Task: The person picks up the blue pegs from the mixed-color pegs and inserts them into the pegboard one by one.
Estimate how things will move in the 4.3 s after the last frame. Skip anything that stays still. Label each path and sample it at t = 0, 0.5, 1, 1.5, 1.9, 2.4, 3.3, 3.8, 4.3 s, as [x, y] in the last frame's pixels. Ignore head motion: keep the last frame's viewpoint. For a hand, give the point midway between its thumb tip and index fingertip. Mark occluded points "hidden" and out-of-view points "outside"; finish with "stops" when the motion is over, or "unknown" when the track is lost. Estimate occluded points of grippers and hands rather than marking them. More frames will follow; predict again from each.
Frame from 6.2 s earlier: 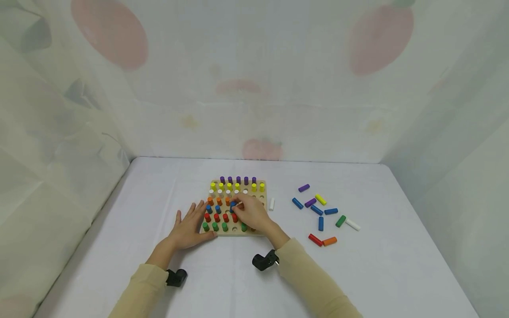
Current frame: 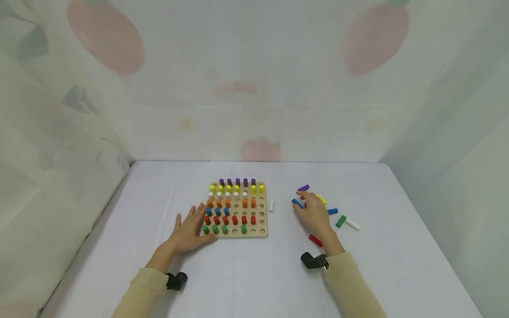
blue peg: [297, 203] [298, 204] [297, 204] [297, 202] [297, 201] [292, 198] [275, 194] [261, 196] [250, 201]
right hand: [290, 200] [291, 203] [290, 204] [291, 204] [290, 201] [284, 199] [268, 195] [254, 197] [243, 201]

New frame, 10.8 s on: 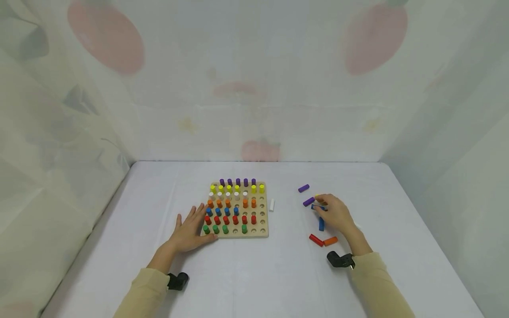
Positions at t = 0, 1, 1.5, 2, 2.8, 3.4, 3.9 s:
blue peg: [317, 208] [317, 206] [316, 201] [307, 199] [290, 193] [280, 194] [274, 196]
right hand: [310, 205] [310, 208] [307, 204] [300, 201] [283, 194] [274, 196] [267, 197]

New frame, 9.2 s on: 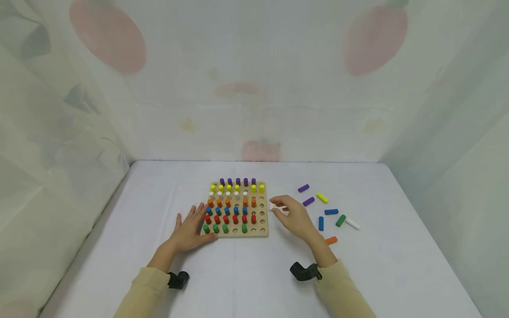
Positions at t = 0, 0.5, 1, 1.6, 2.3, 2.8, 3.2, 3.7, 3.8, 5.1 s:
blue peg: [321, 223] [321, 223] [321, 223] [321, 223] [321, 222] [321, 220] [321, 219] [321, 218] [321, 218] [301, 206]
right hand: [266, 206] [290, 206] [307, 209] [313, 217] [315, 222] [316, 221] [315, 221] [315, 219] [315, 219] [294, 206]

